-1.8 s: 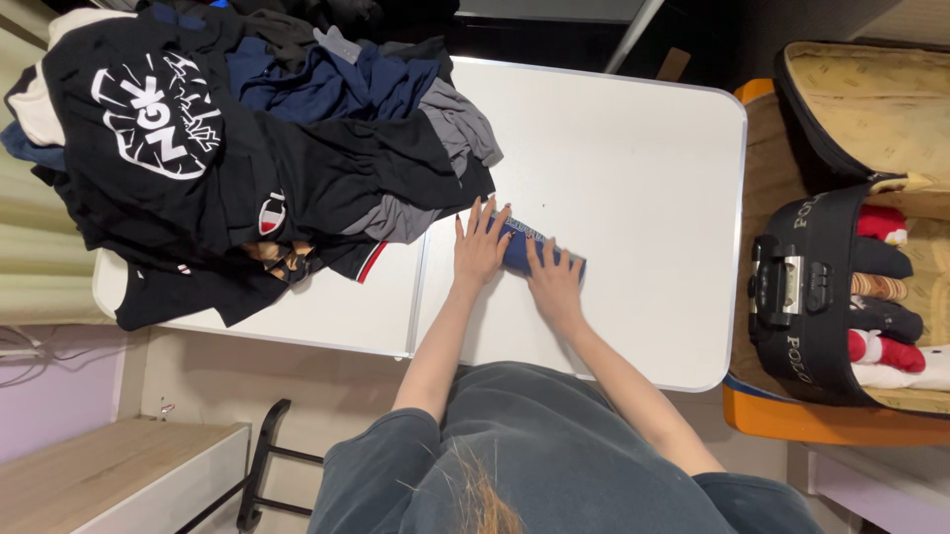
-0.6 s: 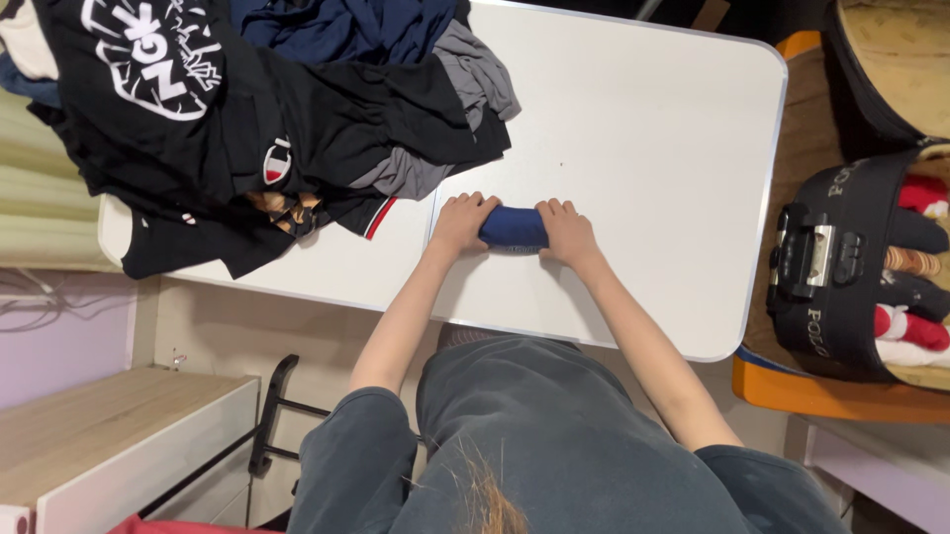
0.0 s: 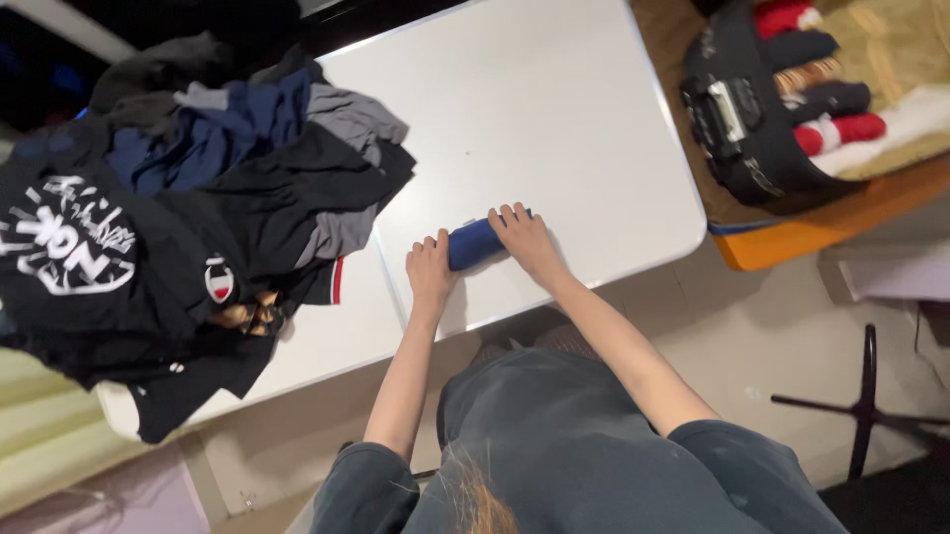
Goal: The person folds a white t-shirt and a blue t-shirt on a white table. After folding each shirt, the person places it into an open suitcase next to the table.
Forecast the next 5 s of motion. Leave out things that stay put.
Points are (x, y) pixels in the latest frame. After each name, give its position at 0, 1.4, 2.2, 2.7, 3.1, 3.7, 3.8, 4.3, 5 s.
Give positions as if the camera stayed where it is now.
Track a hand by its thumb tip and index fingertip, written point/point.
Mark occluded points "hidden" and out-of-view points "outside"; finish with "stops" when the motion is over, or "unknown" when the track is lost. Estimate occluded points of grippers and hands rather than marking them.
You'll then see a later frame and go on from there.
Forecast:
rolled blue t-shirt: (475, 243) outside outside (895, 126) (871, 129) (875, 119) (876, 120) (860, 127) (877, 117)
left hand: (452, 270)/(445, 235) outside (898, 107)/(918, 76) (839, 137)/(831, 133) (817, 149)/(808, 130) (895, 124)/(846, 108) (878, 116)/(833, 115) (851, 115)/(828, 118) (869, 102)/(865, 88)
right hand: (515, 234)/(498, 211) outside outside (925, 131)/(906, 106) (901, 127)/(874, 110) (871, 118)/(846, 115) (863, 108)/(840, 105) (863, 110)/(851, 109) (858, 97)/(861, 79)

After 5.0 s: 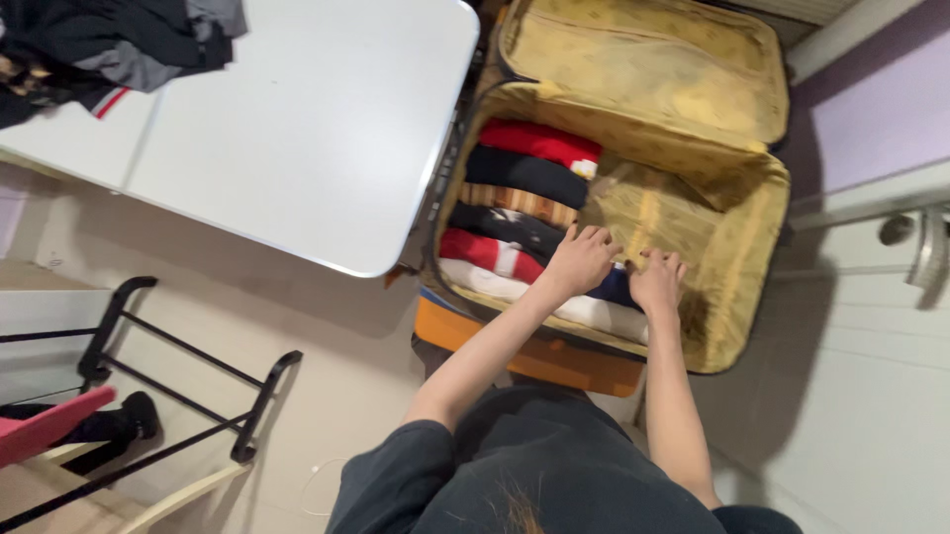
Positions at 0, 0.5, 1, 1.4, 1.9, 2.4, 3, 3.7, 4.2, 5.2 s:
rolled blue t-shirt: (615, 285) (664, 288) (664, 288) hidden hidden hidden hidden hidden hidden hidden
black t-shirt with white NGK and TERBAIK prints: hidden outside outside outside outside outside (143, 25) (127, 3) (172, 63) (106, 16)
left hand: (607, 263)/(614, 250) (405, 220)/(412, 205) (278, 192)/(286, 186) (194, 116)/(201, 112) outside (1, 2)/outside (129, 66)/(108, 35) outside outside outside
right hand: (628, 264)/(645, 252) (424, 205)/(419, 194) (283, 177)/(283, 170) (229, 131)/(235, 128) (164, 87)/(171, 86) outside (177, 52)/(186, 37) (239, 36)/(236, 27) (186, 39)/outside outside

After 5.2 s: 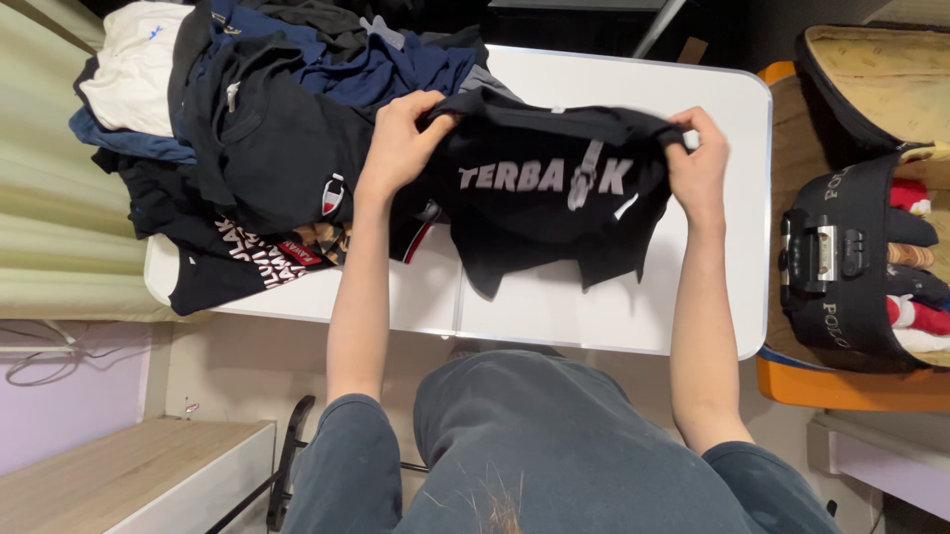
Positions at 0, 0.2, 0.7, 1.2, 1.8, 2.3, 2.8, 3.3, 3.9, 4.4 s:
black t-shirt with white NGK and TERBAIK prints: (542, 200) (530, 192) (533, 233) (516, 164) (532, 162) (548, 188) (547, 207) (567, 251) (531, 167) (551, 159)
left hand: (452, 113)/(444, 109) (455, 101)/(436, 106) (459, 215)/(454, 172) (494, 18)/outside (490, 210)/(481, 191) (492, 196)/(481, 175) (470, 205)/(443, 175) (462, 173)/(451, 164) (463, 189)/(438, 160) (463, 185)/(432, 185)
right hand: (668, 133)/(668, 127) (658, 133)/(671, 128) (579, 224)/(577, 187) (591, 146)/(586, 145) (569, 235)/(570, 216) (584, 234)/(582, 225) (538, 177)/(554, 145) (624, 217)/(628, 221) (546, 222)/(580, 195) (548, 227)/(566, 190)

